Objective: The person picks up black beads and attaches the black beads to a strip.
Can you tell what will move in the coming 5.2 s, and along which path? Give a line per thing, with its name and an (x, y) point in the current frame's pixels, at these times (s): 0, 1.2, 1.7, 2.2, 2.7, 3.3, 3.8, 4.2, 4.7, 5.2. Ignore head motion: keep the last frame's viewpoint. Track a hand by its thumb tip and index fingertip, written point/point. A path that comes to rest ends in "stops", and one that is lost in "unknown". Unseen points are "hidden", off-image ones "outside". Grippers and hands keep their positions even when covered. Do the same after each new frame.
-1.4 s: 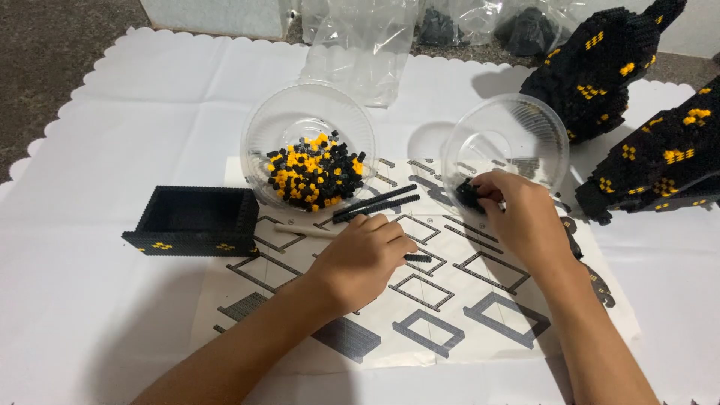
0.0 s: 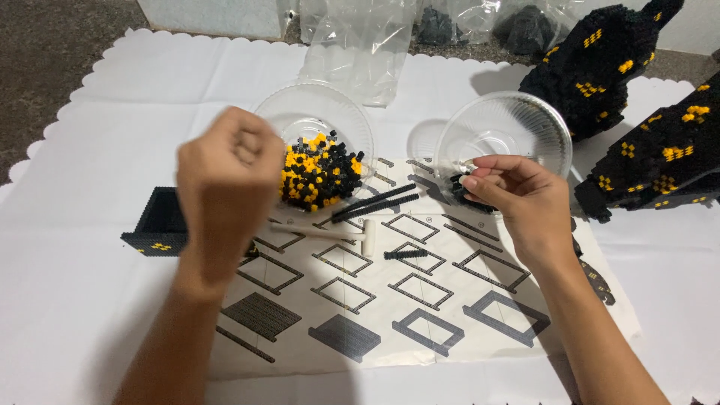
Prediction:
short black bead strip: (406, 254) (406, 254) (401, 253) (412, 224) (432, 186) (436, 186) (435, 196) (430, 200) stops
small black bead piece: (469, 165) (415, 217) (397, 188) (398, 191) (391, 187) (374, 183) (387, 195) (395, 203) (395, 206) (400, 207)
left hand: (258, 136)/(272, 144) (420, 225)/(421, 207) (387, 197)/(398, 185) (387, 194)/(395, 192) (386, 188)/(394, 181) (383, 187)/(386, 179) (390, 197)/(393, 189) (397, 209)/(402, 201) stops
right hand: (464, 182)/(477, 162) (418, 224)/(425, 201) (407, 253)/(406, 223) (422, 236)/(421, 218) (444, 209)/(452, 177) (451, 206)/(458, 175) (438, 209)/(449, 182) (435, 212)/(444, 186) stops

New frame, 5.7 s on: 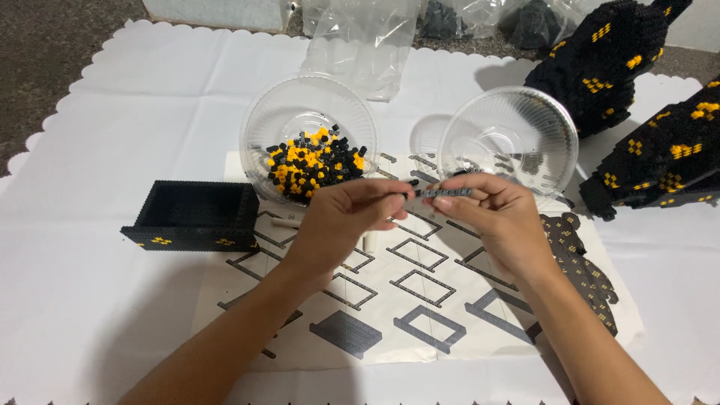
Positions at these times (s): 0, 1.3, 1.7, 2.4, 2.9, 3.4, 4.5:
short black bead strip: (443, 194) (428, 199) (427, 200) (428, 203) (410, 233) (414, 255) (407, 245)
small white plastic hammer: (288, 222) (288, 222) (288, 222) (288, 222) (288, 222) (358, 237) (414, 214)
left hand: (400, 201)/(408, 188) (401, 201)/(396, 184) (402, 200)/(397, 183) (403, 204)/(399, 191) (399, 228)/(400, 216) (358, 239)/(359, 229) (406, 210)/(404, 228)
right hand: (438, 204)/(442, 183) (441, 204)/(431, 195) (437, 205)/(428, 196) (437, 208)/(429, 198) (430, 246)/(416, 231) (434, 255)/(420, 243) (429, 248)/(421, 243)

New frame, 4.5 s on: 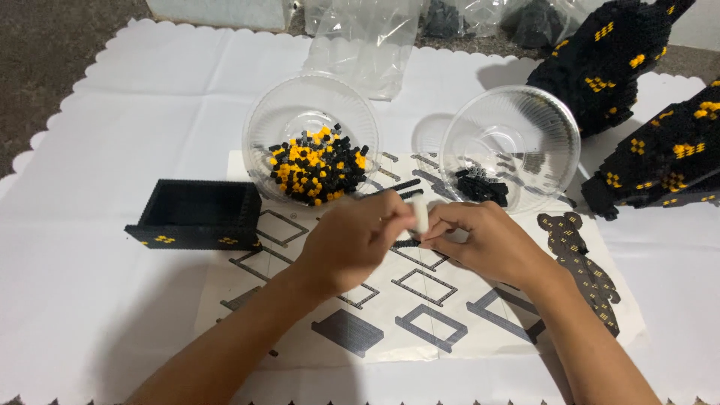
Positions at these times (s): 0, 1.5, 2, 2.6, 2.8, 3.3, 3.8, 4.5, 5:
small white plastic hammer: (414, 214) (411, 217) (416, 224) (422, 226) (424, 225) (423, 229) (434, 225) (426, 233) (409, 220)
left hand: (406, 209)/(404, 228) (404, 214)/(404, 225) (413, 226)/(401, 240) (418, 223)/(409, 241) (420, 222)/(412, 236) (411, 234)/(407, 235) (426, 231)/(422, 236) (418, 235)/(407, 248) (396, 225)/(392, 238)
right hand: (429, 247)/(422, 242) (452, 250)/(441, 240) (442, 247)/(434, 238) (436, 244)/(428, 235) (433, 244)/(426, 234) (433, 244)/(421, 224) (433, 245)/(421, 216) (433, 247)/(420, 219) (433, 247)/(421, 227)

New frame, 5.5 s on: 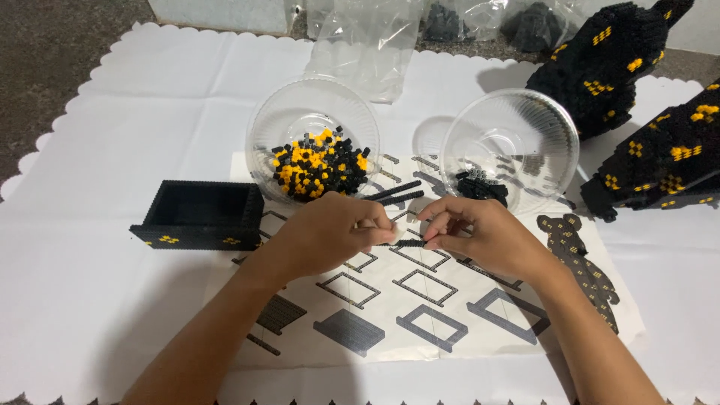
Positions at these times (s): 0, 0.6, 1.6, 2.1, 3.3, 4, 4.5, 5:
short black bead strip: (405, 243) (400, 244) (399, 244) (403, 244) (423, 212) (410, 218) (418, 210) (414, 203)
small white plastic hammer: (394, 232) (385, 228) (381, 229) (412, 220) (271, 247) (286, 244) stops
left hand: (385, 232)/(384, 241) (375, 229)/(371, 240) (375, 227)/(374, 238) (407, 224)/(405, 232) (375, 212)/(376, 205) (410, 218)/(414, 205) (402, 209)/(412, 198) (402, 201)/(412, 191)
right hand: (432, 249)/(419, 228) (430, 247)/(420, 230) (430, 247)/(420, 228) (429, 249)/(419, 231) (434, 238)/(428, 211) (445, 233)/(437, 194) (458, 214)/(459, 179) (454, 215)/(448, 197)

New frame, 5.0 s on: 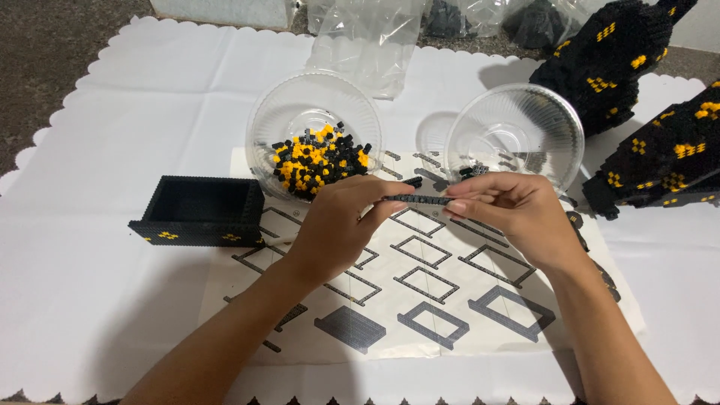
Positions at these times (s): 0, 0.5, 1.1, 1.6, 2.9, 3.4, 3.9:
short black bead strip: (416, 199) (417, 199) (416, 199) (418, 199) (414, 199) (420, 191) (448, 207)
left hand: (404, 197)/(414, 186) (399, 205)/(407, 187) (401, 209)/(405, 190) (402, 206)/(405, 187) (406, 207)/(408, 188) (399, 196)/(403, 182) (413, 208)/(417, 194)
right hand: (456, 211)/(450, 193) (456, 213)/(451, 193) (454, 217)/(450, 193) (456, 213)/(451, 190) (454, 216)/(448, 193) (461, 208)/(456, 188) (474, 224)/(461, 187)

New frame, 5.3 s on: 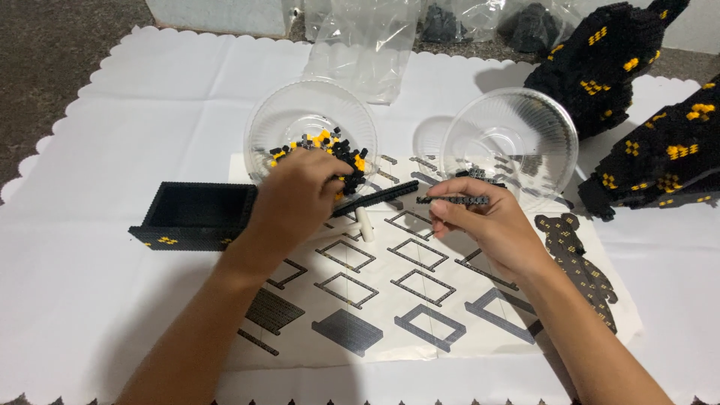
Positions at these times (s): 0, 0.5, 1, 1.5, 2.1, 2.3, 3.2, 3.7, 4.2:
short black bead strip: (454, 200) (459, 192) (461, 189) (463, 188) (470, 180) (467, 181) stops
tiny black bead: hidden hidden hidden (331, 145) (335, 139) (337, 139) hidden hidden (377, 178)
left hand: (339, 176)/(348, 168) (341, 192)/(352, 183) (336, 157)/(339, 153) (332, 148)/(333, 143) (326, 135)/(339, 132) (329, 137)/(340, 131) (327, 148)/(347, 146) (348, 157)/(368, 154) (379, 183)/(384, 168)
right hand: (437, 207)/(431, 194) (442, 202)/(435, 187) (445, 198)/(437, 184) (448, 195)/(439, 183) (461, 187)/(453, 173) (458, 193)/(449, 172) (450, 198)/(443, 177) stops

